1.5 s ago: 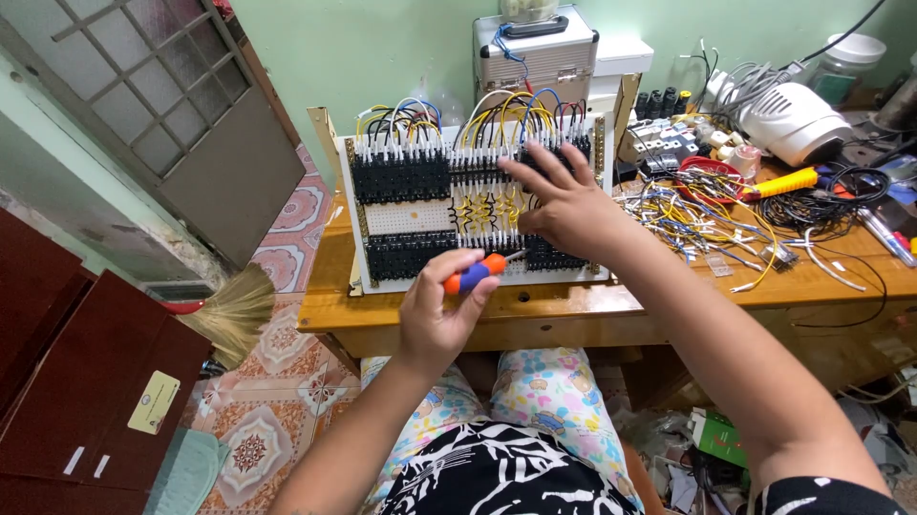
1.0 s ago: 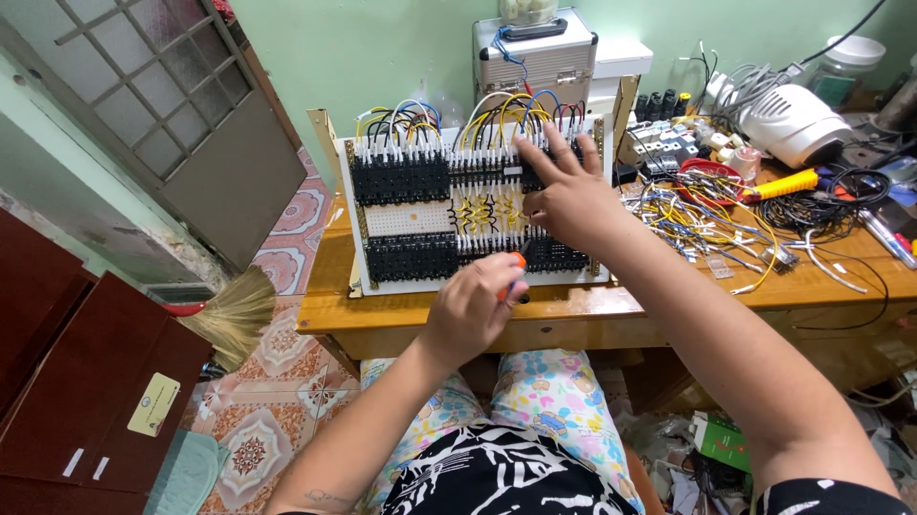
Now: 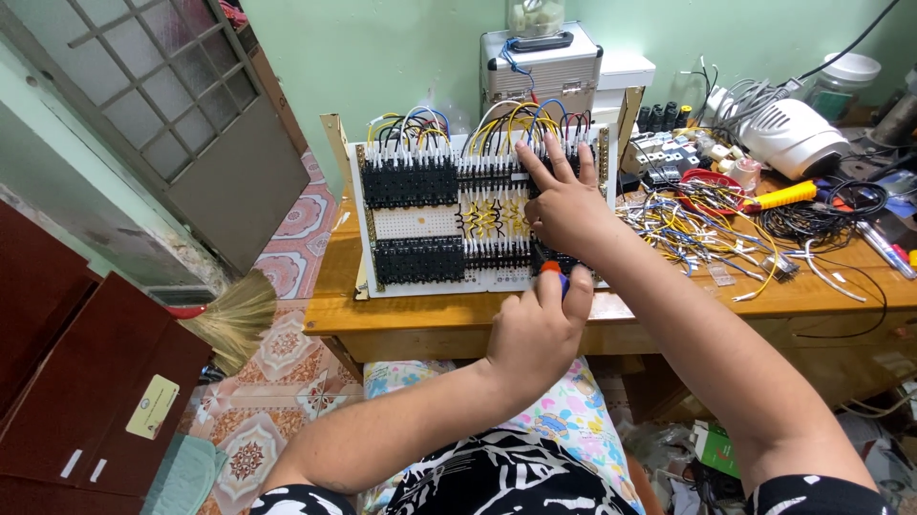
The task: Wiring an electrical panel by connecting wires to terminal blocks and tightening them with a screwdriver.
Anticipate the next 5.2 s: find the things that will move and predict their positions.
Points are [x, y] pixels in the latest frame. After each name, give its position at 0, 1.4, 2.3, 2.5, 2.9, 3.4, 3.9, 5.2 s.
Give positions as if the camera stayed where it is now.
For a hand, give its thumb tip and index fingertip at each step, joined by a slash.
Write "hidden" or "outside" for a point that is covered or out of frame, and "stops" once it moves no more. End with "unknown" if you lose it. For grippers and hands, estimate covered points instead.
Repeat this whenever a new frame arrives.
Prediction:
orange and blue screwdriver: [553, 275] [553, 273] [593, 273] [619, 276] [611, 260] [609, 257] [618, 264] [592, 294]
left hand: [579, 303]/[579, 271] [572, 291]/[560, 261] [608, 294]/[608, 278] [636, 288]/[660, 289] [638, 286]/[647, 276] [635, 282]/[639, 279] [629, 281]/[639, 261] [604, 318]/[615, 306]
right hand: [538, 230]/[531, 224] [594, 213]/[592, 194] [586, 222]/[591, 214] [586, 223]/[591, 216] [581, 228]/[585, 213] [582, 227]/[588, 212] [583, 229]/[591, 213] [577, 195]/[580, 192]

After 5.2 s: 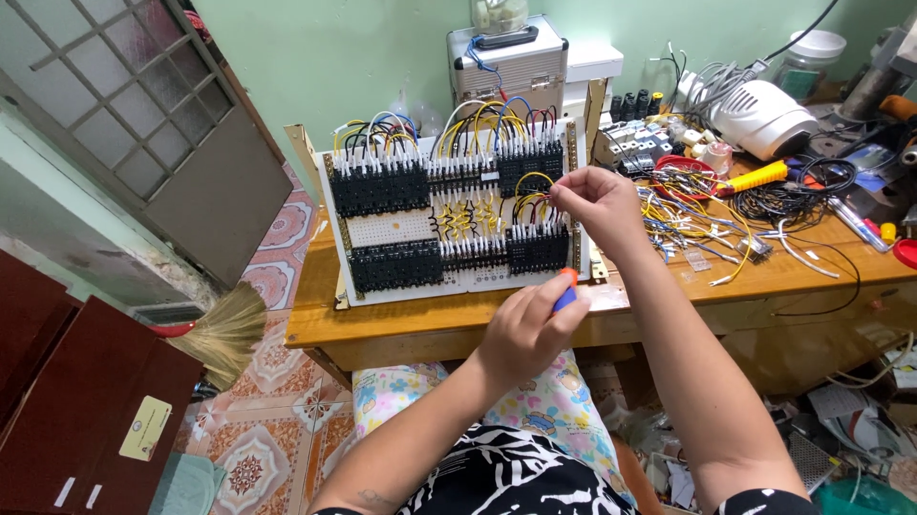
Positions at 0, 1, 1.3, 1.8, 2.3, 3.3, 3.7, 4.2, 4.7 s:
orange and blue screwdriver: [566, 289] [505, 274] [506, 272] [528, 265] [527, 262] [518, 271] [518, 267] [506, 273] [545, 277]
short dark wires with white ends: hidden hidden hidden hidden hidden [533, 171] [586, 174] [539, 219] [524, 222]
left hand: [579, 313]/[589, 300] [518, 296]/[517, 288] [518, 293]/[519, 285] [540, 284]/[554, 264] [536, 277]/[543, 264] [533, 282]/[525, 265] [537, 291]/[530, 277] [524, 286]/[514, 272] [555, 283]/[568, 276]
right hand: [549, 190]/[552, 187] [517, 230]/[514, 228] [508, 226]/[512, 234] [510, 225]/[517, 231] [515, 224]/[519, 230] [534, 166]/[539, 166] [593, 145]/[589, 138] [525, 216]/[523, 210] [530, 217]/[528, 212]

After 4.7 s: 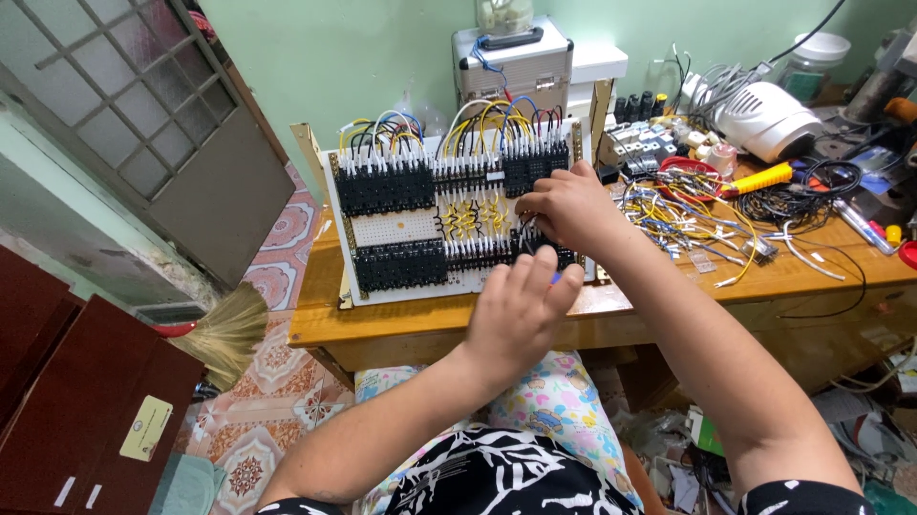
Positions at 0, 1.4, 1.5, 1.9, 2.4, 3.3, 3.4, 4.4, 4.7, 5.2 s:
orange and blue screwdriver: [552, 278] [544, 281] [544, 281] [524, 282] [525, 282] [544, 279] [557, 289] [543, 261] [540, 258] [536, 269]
short dark wires with white ends: [529, 223] [542, 193] [548, 192] [557, 190] [528, 213] [534, 215] [533, 217] [535, 216] [537, 213] [563, 190]
left hand: [561, 283]/[574, 276] [554, 296]/[553, 277] [554, 296]/[552, 278] [537, 298]/[533, 273] [540, 301]/[534, 276] [550, 299]/[551, 275] [565, 297]/[570, 268] [563, 282]/[564, 244] [567, 277]/[555, 243] [544, 280]/[559, 250]
right hand: [534, 218]/[533, 213] [544, 190]/[541, 189] [548, 189]/[543, 190] [552, 187]/[546, 188] [535, 218]/[531, 205] [538, 219]/[531, 215] [536, 222]/[531, 215] [538, 218]/[537, 211] [537, 215]/[533, 204] [561, 181]/[564, 174]

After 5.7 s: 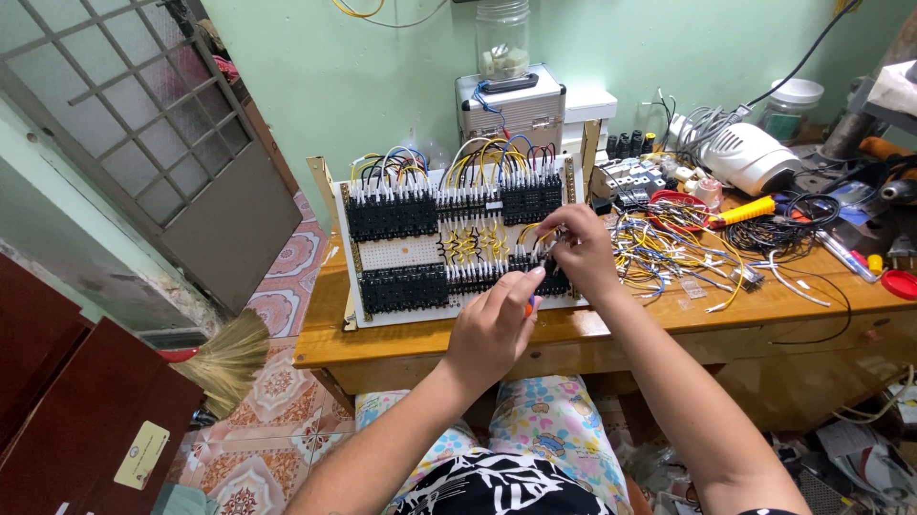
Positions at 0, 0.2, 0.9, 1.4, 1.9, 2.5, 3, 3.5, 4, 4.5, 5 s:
orange and blue screwdriver: [530, 300] [526, 299] [520, 298] [519, 292] [553, 303] [550, 286] [538, 283] [544, 293] [548, 303] [523, 285] [535, 291]
short dark wires with white ends: [553, 237] [592, 225] [584, 268] [577, 269] hidden hidden hidden hidden hidden hidden hidden
left hand: [537, 303]/[542, 270] [537, 305]/[536, 277] [536, 307]/[528, 283] [535, 299]/[526, 278] [556, 305]/[560, 284] [562, 303]/[566, 296] [575, 305]/[554, 258] [563, 302]/[554, 262] [556, 304]/[561, 269] [540, 295]/[530, 267] [548, 300]/[543, 275]
right hand: [556, 241]/[540, 226] [584, 202]/[594, 204] [565, 235]/[558, 233] [582, 263]/[558, 253] [560, 270]/[532, 249] [543, 276]/[543, 260] [536, 254]/[532, 247] [529, 251]/[533, 249] [532, 252]/[539, 246] [535, 245]/[533, 237] [536, 248]/[533, 240]

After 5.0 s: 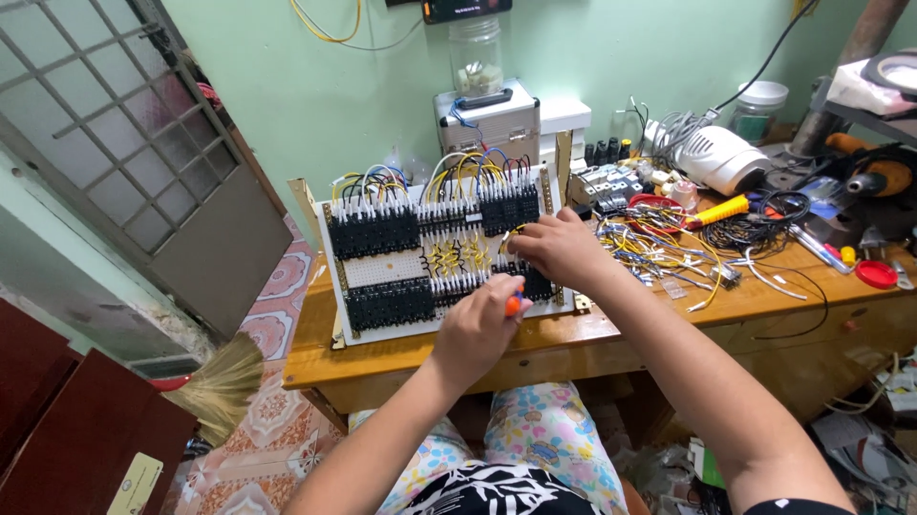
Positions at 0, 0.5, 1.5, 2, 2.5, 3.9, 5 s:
orange and blue screwdriver: [514, 298] [535, 297] [533, 307] [505, 301] [497, 301] [539, 299] [486, 426]
left hand: [528, 305]/[521, 281] [549, 310]/[551, 300] [547, 307]/[531, 285] [519, 316]/[505, 293] [511, 315]/[495, 289] [564, 319]/[558, 299] [486, 437]/[487, 423]
right hand: [517, 256]/[513, 248] [518, 254]/[515, 249] [527, 244]/[519, 236] [575, 209]/[578, 207] [576, 231]/[576, 226] [523, 259]/[529, 259] [526, 255]/[542, 252]

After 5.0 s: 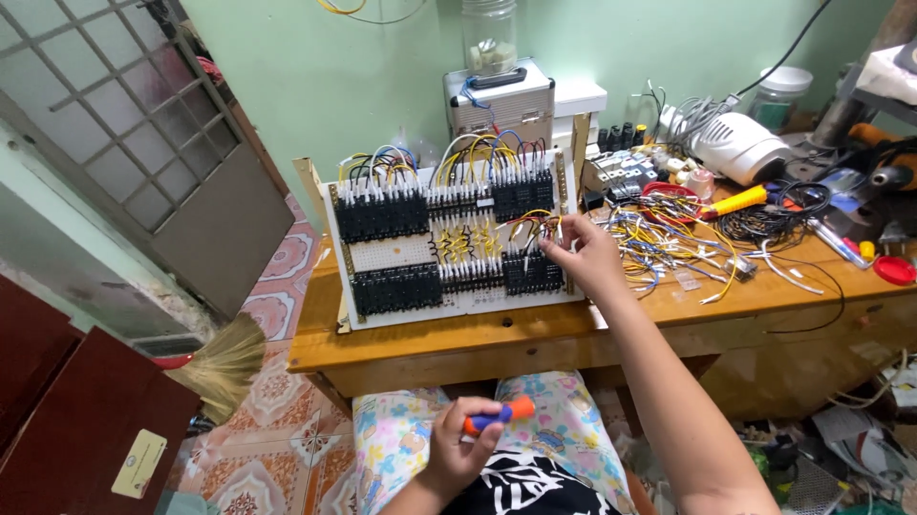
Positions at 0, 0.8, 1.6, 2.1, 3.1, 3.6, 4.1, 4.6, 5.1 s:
orange and blue screwdriver: [497, 416] [498, 430] [515, 293] [578, 308] [572, 282] [573, 286] [557, 312] [486, 364] [498, 324]
short yellow wire with white ends: hidden hidden [554, 227] [553, 230] [551, 232] [554, 230] [565, 234] [586, 263] [619, 244]
left hand: [498, 428]/[498, 414] [497, 440]/[502, 421] [528, 307]/[516, 285] [588, 310]/[589, 294] [584, 298]/[593, 294] [578, 303]/[588, 289] [579, 332]/[566, 312] [488, 374]/[481, 359] [501, 347]/[494, 318]
right hand: [540, 243]/[557, 240] [592, 213]/[603, 211] [558, 243]/[558, 241] [553, 246]/[560, 240] [553, 247]/[557, 246] [555, 246]/[559, 245] [573, 248]/[574, 247] [609, 289]/[612, 295] [615, 252]/[629, 236]

